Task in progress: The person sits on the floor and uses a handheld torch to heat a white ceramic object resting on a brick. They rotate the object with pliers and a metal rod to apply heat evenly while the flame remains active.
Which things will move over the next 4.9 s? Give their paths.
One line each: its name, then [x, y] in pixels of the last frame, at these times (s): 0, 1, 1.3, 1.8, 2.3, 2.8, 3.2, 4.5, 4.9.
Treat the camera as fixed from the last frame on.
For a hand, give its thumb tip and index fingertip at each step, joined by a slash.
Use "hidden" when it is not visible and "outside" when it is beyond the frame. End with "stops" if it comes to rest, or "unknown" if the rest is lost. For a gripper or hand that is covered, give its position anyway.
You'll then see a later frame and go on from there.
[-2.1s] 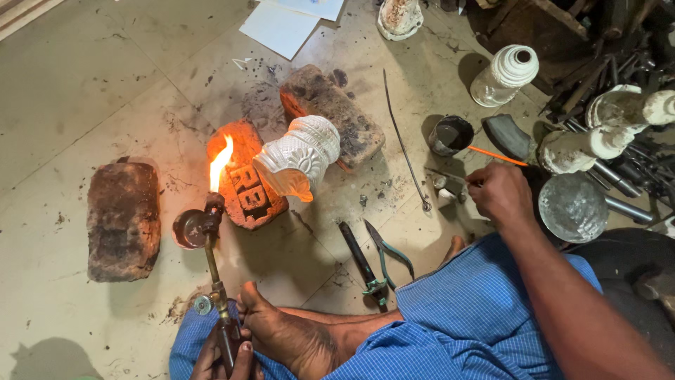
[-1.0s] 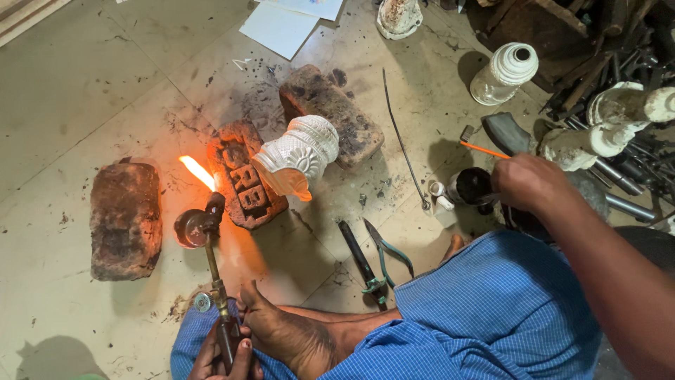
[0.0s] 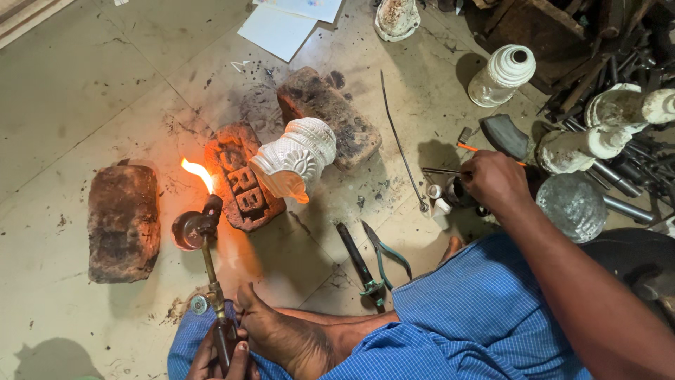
metal tweezers: [450, 172] [472, 187] [450, 185] [445, 184] [442, 186] [499, 196] [491, 181] [341, 160] [341, 160]
right hand: [469, 181]/[460, 174] [485, 195]/[487, 187] [469, 192]/[465, 190] [464, 192]/[459, 188] [458, 192]/[455, 186] [510, 200]/[512, 191] [515, 194]/[518, 185] [361, 173]/[359, 160] [360, 175]/[358, 162]

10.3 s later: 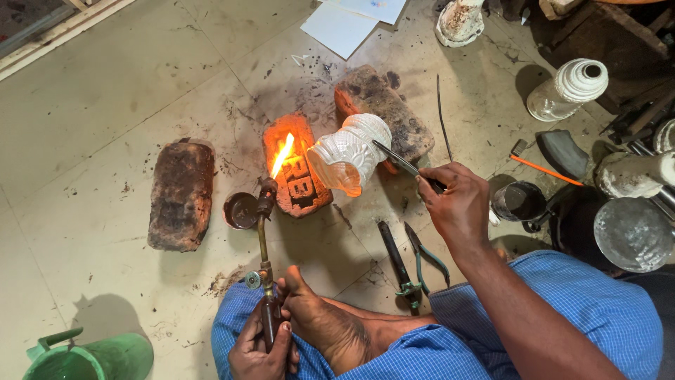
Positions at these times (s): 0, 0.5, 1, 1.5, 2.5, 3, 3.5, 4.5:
brass gas torch with dark handle: [265, 267] [264, 267] [264, 263] [360, 249] [377, 249] [384, 251] [374, 255] [365, 263]
metal tweezers: [406, 165] [404, 165] [435, 222] [451, 238] stops
left hand: [285, 326]/[272, 298] [285, 325]/[272, 297] [280, 333]/[262, 303] [337, 325]/[318, 275] [358, 321]/[349, 272] [359, 326]/[350, 275] [351, 328]/[339, 275] [355, 338]/[350, 288]
right hand: [420, 180]/[422, 171] [419, 181]/[422, 170] [445, 234]/[444, 215] [356, 261]/[384, 245] [371, 243]/[367, 214] [393, 267]/[396, 239] [385, 269]/[385, 241] [449, 198]/[441, 185]

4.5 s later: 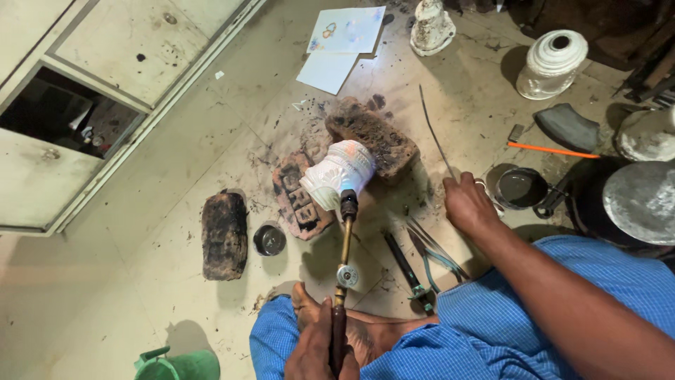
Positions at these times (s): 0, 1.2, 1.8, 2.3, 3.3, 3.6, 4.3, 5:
long thin metal rod: [441, 151] [436, 159] [454, 179] [438, 187] stops
right hand: [456, 200]/[449, 188] [455, 196]/[456, 197] [512, 213]/[515, 198] [502, 221]/[498, 205] stops

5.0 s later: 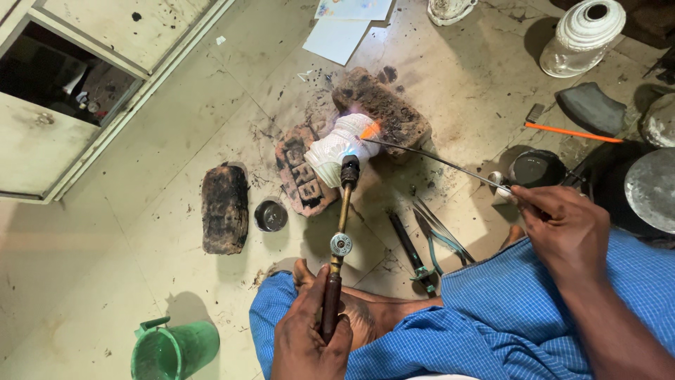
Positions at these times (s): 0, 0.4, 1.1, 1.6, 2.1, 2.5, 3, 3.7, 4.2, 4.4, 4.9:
brass gas torch with dark handle: [339, 245] [341, 245] [339, 246] [316, 260] [336, 242] stops
long thin metal rod: [451, 165] [452, 165] [452, 165] [462, 152] [455, 160] [453, 162] stops
left hand: [337, 323]/[323, 266] [342, 322]/[326, 264] [339, 326]/[324, 269] [320, 336]/[305, 281] [340, 315]/[325, 261] stops

